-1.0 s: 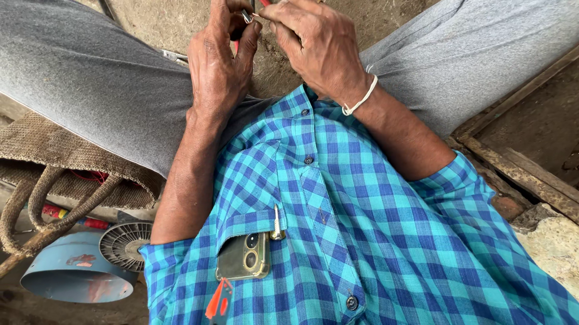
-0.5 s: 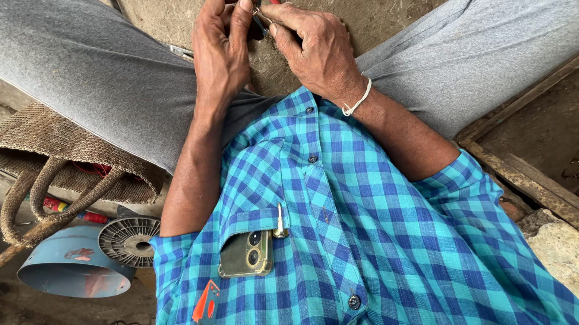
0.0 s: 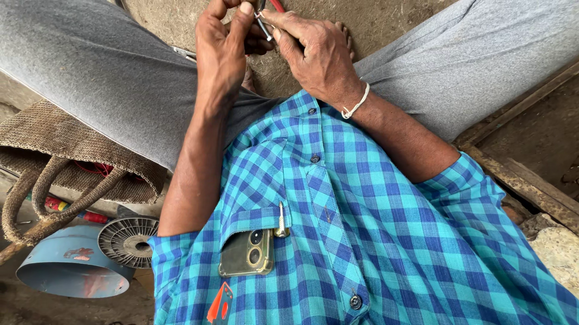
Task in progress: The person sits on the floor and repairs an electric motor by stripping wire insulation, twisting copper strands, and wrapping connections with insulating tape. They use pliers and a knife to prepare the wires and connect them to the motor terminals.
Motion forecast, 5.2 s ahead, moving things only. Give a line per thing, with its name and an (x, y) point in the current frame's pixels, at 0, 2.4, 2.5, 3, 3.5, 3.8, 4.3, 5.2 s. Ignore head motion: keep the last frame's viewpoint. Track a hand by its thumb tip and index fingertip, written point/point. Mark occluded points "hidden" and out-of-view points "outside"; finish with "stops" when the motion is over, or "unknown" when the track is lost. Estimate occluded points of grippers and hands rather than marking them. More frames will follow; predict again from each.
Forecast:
red-handled pliers: (276, 5) hidden outside outside outside outside outside (374, 52)
black motor lead wire with copper tip: (261, 7) hidden outside outside outside outside outside hidden
left hand: (253, 7)/(255, 0) outside/(230, 5) outside outside outside outside outside outside
right hand: (275, 33)/(267, 14) (248, 21)/outside (243, 12)/outside outside outside outside (387, 27)/(382, 29) (363, 92)/(371, 68)

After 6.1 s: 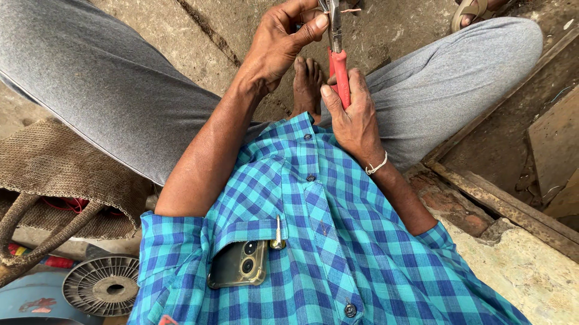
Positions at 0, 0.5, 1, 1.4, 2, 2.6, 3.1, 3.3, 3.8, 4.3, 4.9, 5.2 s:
red-handled pliers: (337, 54) (329, 53) (310, 57) (347, 45) (339, 47) (325, 45) (286, 65) (279, 65) (269, 70) (266, 70) stops
grey-black motor lead wire with copper tip: (326, 9) (322, 8) (294, 29) (296, 30) (290, 32) (255, 16) hidden hidden hidden hidden hidden hidden
left hand: (326, 23)/(328, 14) (320, 22)/(322, 16) outside/(316, 8) (245, 4)/(254, 27) (263, 4)/(273, 18) (246, 36)/(253, 45) (222, 34)/(239, 34) (207, 29)/(216, 43) (206, 25)/(212, 38) (207, 28)/(209, 37) stops
right hand: (323, 88)/(335, 81) (309, 79)/(314, 59) (300, 82)/(304, 59) (338, 63)/(321, 49) (337, 55)/(317, 53) (318, 61)/(303, 57) (283, 97)/(293, 72) (281, 101)/(285, 77) (278, 104)/(282, 85) (276, 107)/(284, 92) (273, 106)/(275, 91) (272, 106)/(277, 96)

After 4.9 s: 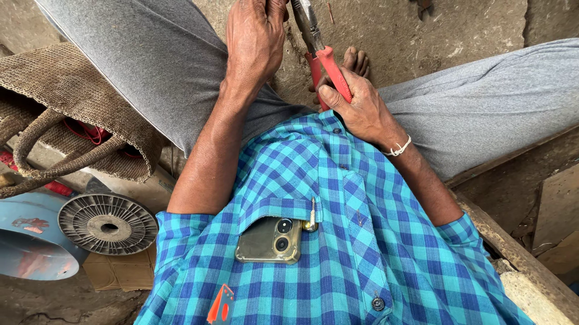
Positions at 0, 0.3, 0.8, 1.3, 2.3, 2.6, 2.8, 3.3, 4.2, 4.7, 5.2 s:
red-handled pliers: (320, 52) (319, 52) (319, 55) (322, 57) (329, 52) (330, 50) (328, 49) (327, 50) (328, 42) (355, 34) hidden
grey-black motor lead wire with copper tip: hidden hidden hidden hidden hidden hidden hidden outside outside outside (335, 15)
left hand: outside/(277, 1) outside outside/(283, 2) outside/(285, 4) outside/(296, 5) outside/(295, 4) outside outside outside outside/(299, 3) (324, 24)/(324, 14)
right hand: (321, 91)/(324, 76) (319, 91)/(324, 82) (318, 95)/(324, 87) (322, 93)/(328, 74) (325, 86)/(347, 50) (326, 86)/(345, 52) (322, 84)/(345, 51) (318, 75)/(327, 61) (323, 61)/(338, 50) (347, 37)/(346, 36) (343, 20)/(350, 29)

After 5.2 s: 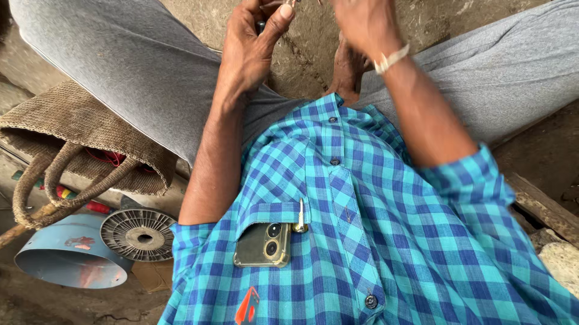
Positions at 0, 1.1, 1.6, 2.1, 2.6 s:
grey-black motor lead wire with copper tip: (290, 3) (316, 5) outside outside outside
left hand: (289, 12)/(291, 1) (306, 8)/(317, 5) (314, 11)/outside outside outside
right hand: (321, 0)/(330, 7) outside/(358, 13) outside outside outside

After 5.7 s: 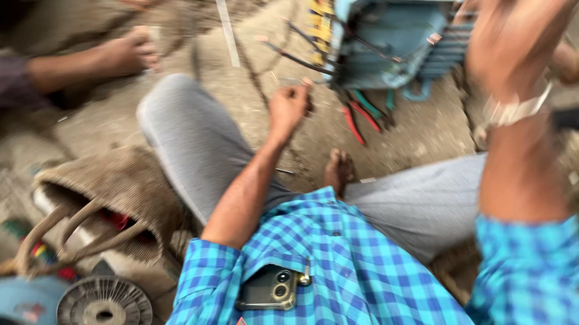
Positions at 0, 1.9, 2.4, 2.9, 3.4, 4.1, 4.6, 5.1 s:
grey-black motor lead wire with copper tip: (312, 83) hidden hidden hidden hidden hidden (293, 87) (293, 87)

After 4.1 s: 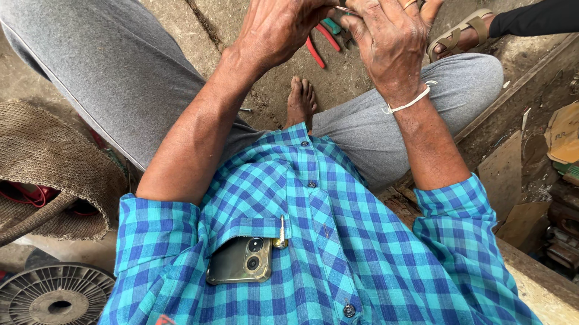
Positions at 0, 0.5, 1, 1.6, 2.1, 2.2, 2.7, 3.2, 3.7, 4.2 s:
motor lead wire with long bare copper strands: (342, 9) (333, 12) (322, 7) (329, 17) (317, 9) (318, 9) (321, 10) (333, 23) (321, 26) (325, 32)
left hand: (329, 13)/(332, 5) (335, 8)/(322, 8) (331, 32)/(329, 23) (330, 22)/(326, 14) (326, 48)/(322, 39) (327, 41)/(321, 35) (334, 41)/(327, 33) (338, 32)/(330, 26) (324, 48)/(321, 36) (330, 45)/(322, 38)
right hand: (350, 21)/(356, 8) (346, 23)/(348, 12) (341, 32)/(343, 46) (344, 31)/(348, 18) (335, 40)/(323, 56) (338, 42)/(328, 51) (339, 36)/(331, 43) (340, 45)/(343, 25) (328, 45)/(318, 53) (336, 53)/(339, 43)

